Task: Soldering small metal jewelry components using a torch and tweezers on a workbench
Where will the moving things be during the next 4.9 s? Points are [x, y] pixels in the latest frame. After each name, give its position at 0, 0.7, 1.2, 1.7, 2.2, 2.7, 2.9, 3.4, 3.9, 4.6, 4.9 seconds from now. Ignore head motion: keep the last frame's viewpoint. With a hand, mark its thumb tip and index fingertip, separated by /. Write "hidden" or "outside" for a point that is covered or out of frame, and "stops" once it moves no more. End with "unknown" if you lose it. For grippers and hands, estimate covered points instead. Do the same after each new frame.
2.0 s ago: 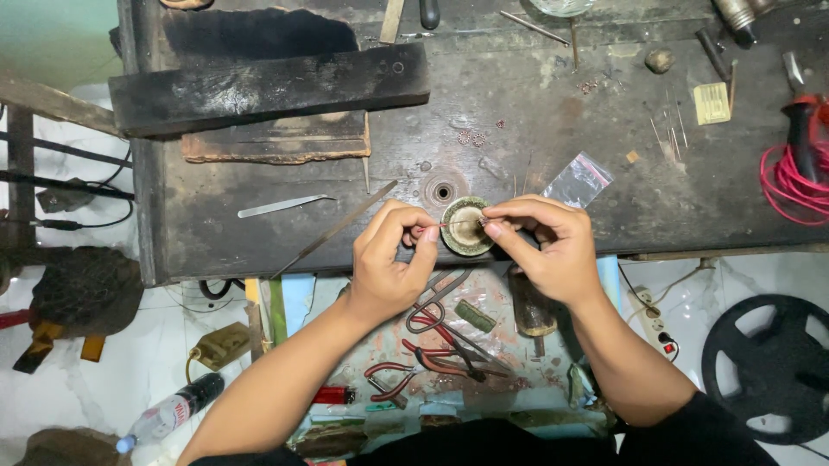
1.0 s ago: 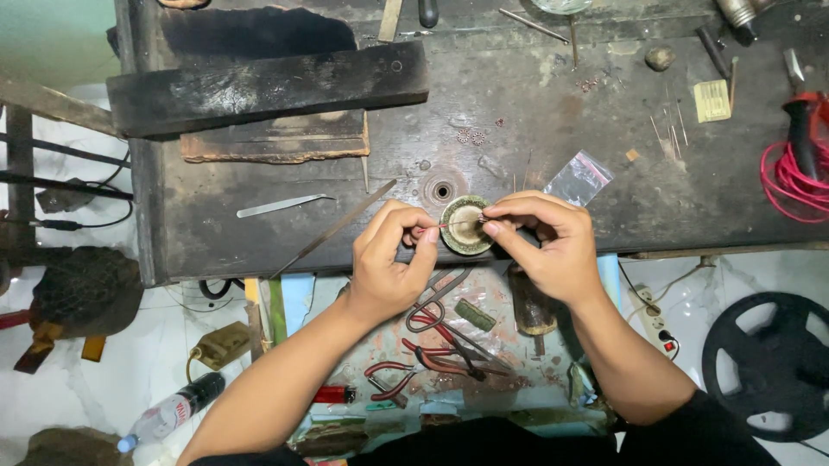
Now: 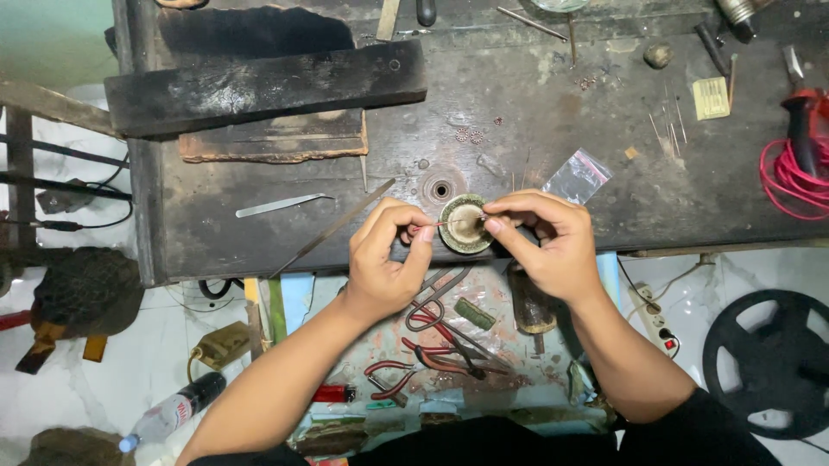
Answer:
small metal jewelry piece: [483, 216] [483, 218] [483, 218] [482, 218] [483, 217] [477, 224] [471, 233] [458, 247] [432, 223] [320, 70] [324, 76]
left hand: [427, 224]/[429, 222] [431, 225]/[433, 223] [431, 224]/[433, 222] [432, 226]/[434, 224] [425, 221]/[426, 221] [430, 236]/[432, 222] [443, 253]/[451, 236] [454, 259]/[461, 245] [428, 233]/[429, 221] [311, 76]/[306, 74] [315, 80]/[314, 78]
right hand: [487, 221]/[489, 213] [486, 222]/[486, 214] [487, 222]/[486, 214] [486, 222]/[486, 214] [488, 221]/[489, 212] [480, 228]/[483, 217] [474, 237]/[488, 218] [459, 252]/[473, 234] [469, 247]/[486, 213] [490, 229]/[510, 191] [490, 230]/[507, 188]

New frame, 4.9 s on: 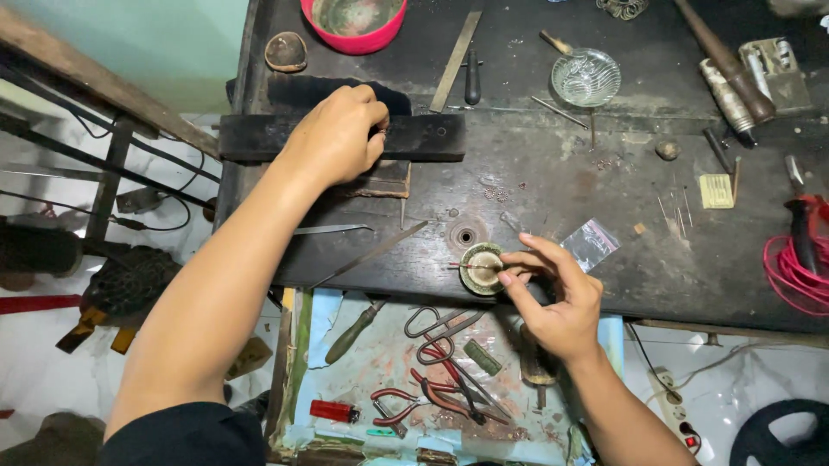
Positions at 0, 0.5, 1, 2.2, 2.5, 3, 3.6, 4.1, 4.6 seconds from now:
blue-lined workbench drawer: [451, 381] [451, 381] [451, 381] [451, 381] [451, 381] [451, 381] [437, 352] [430, 328] [445, 348]
left hand: [378, 135]/[377, 133] [375, 135]/[377, 131] [377, 140]/[376, 133] [374, 144]/[375, 133] [372, 145]/[375, 125] [418, 449]/[408, 445] [377, 385]/[367, 401] [330, 333]/[290, 312] [225, 207]/[230, 183]
right hand: [505, 274]/[523, 240] [500, 274]/[518, 237] [496, 275]/[511, 239] [495, 275]/[509, 240] [497, 275]/[509, 240] [504, 282]/[502, 280] [401, 382]/[401, 354] [382, 341]/[386, 326] [374, 361]/[385, 340]

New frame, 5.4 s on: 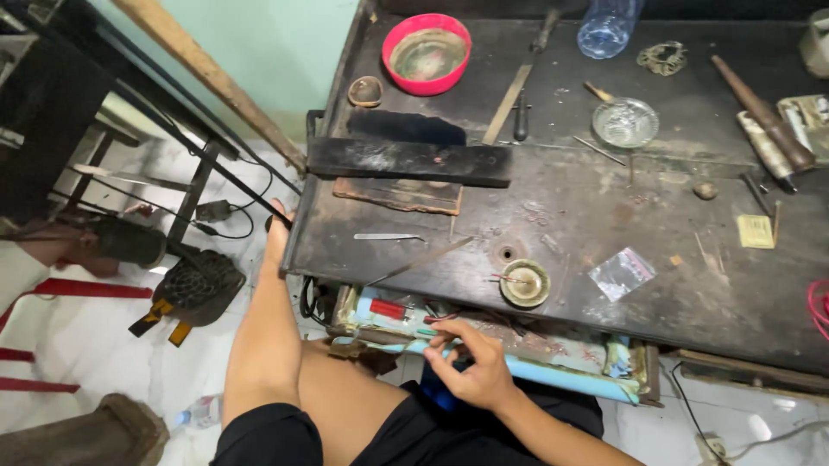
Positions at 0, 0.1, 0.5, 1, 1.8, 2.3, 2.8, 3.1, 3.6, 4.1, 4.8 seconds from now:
long metal soldering torch: hidden hidden [256, 223] [246, 246] [411, 284] [482, 284] [504, 283] [494, 286] [472, 284] [465, 270] [420, 258]
red lighter: [391, 309] [391, 309] [391, 309] [391, 309] [392, 311] [393, 313] [404, 300] [427, 256] [459, 211] [453, 212] hidden
left hand: [272, 205]/[304, 207] [259, 207]/[291, 206] [244, 217]/[257, 242] [254, 283]/[281, 291] [378, 331]/[397, 310] [399, 316]/[393, 309] [404, 307]/[407, 305] [430, 254]/[448, 249] [451, 188]/[468, 216] [445, 195]/[462, 218] [417, 302]/[415, 284]
right hand: [428, 348]/[434, 326] [427, 351]/[433, 328] [428, 346]/[433, 323] [408, 354]/[405, 340] [393, 343]/[384, 340] [464, 344]/[449, 325] [479, 356]/[512, 301] [473, 358]/[504, 301] [452, 349]/[488, 288] [439, 343]/[481, 281] [411, 320]/[431, 255]

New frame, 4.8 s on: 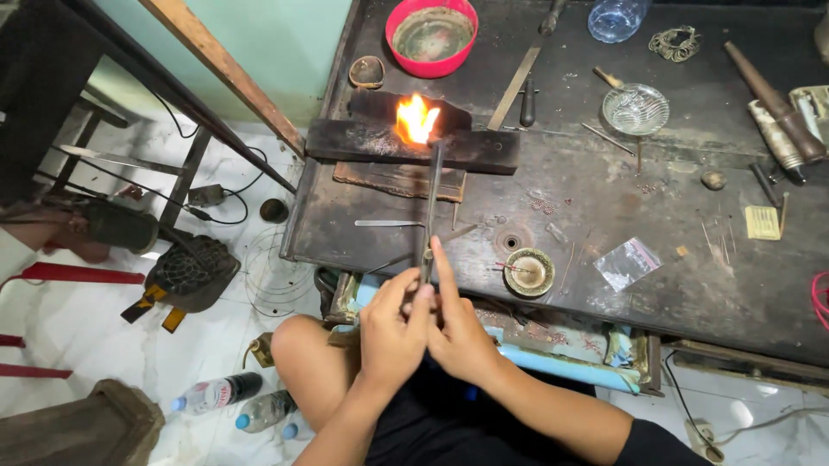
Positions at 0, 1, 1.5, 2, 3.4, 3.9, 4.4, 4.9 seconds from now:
long metal soldering torch: [429, 246] [396, 237] [397, 232] [401, 231] [400, 229] [403, 230] [412, 231] [399, 227]
left hand: [425, 291]/[423, 272] [393, 279]/[387, 245] [393, 276]/[385, 242] [395, 276]/[390, 242] [393, 271]/[387, 237] [395, 273]/[390, 239] [403, 273]/[400, 237] [392, 269]/[387, 235]
right hand: [418, 309]/[440, 242] [411, 388]/[399, 351] [410, 385]/[396, 350] [409, 383]/[400, 352] [410, 382]/[397, 349] [409, 384]/[396, 349] [409, 382]/[404, 356] [411, 383]/[395, 348]

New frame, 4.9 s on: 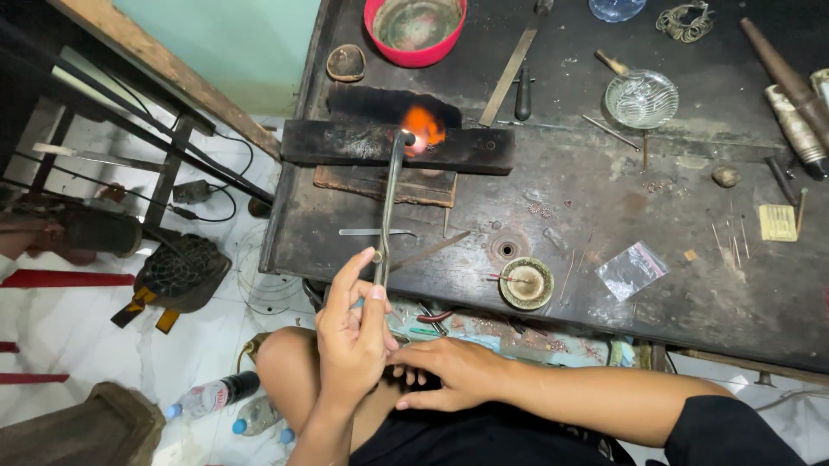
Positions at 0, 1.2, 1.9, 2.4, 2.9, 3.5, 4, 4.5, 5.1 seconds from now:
long metal soldering torch: [383, 243] [400, 254] [384, 240] [405, 248] [383, 236] [402, 243] [382, 240] [392, 254] [391, 235]
left hand: [377, 290]/[370, 252] [389, 301]/[388, 264] [377, 287]/[373, 247] [392, 293]/[392, 255] [375, 282]/[371, 245] [390, 288]/[390, 249] [373, 287]/[370, 248] [381, 304]/[379, 265] [381, 282]/[380, 243]

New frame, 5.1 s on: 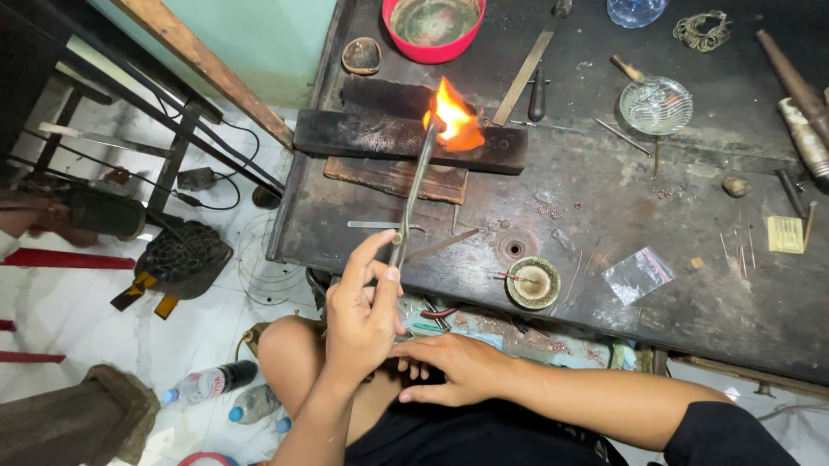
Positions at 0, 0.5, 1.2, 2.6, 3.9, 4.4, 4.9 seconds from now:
long metal soldering torch: [403, 229] [409, 244] [395, 231] [414, 244] [395, 244] [393, 244] [399, 253]
left hand: [390, 275]/[392, 236] [394, 286]/[397, 248] [384, 276]/[383, 238] [398, 289]/[398, 250] [387, 290]/[382, 252] [383, 291]/[377, 253] [387, 295]/[382, 260]
right hand: [404, 401]/[382, 358] [403, 402]/[394, 367] [405, 399]/[383, 356] [403, 400]/[399, 372] [406, 399]/[393, 358] [404, 400]/[393, 364] [403, 397]/[399, 368]

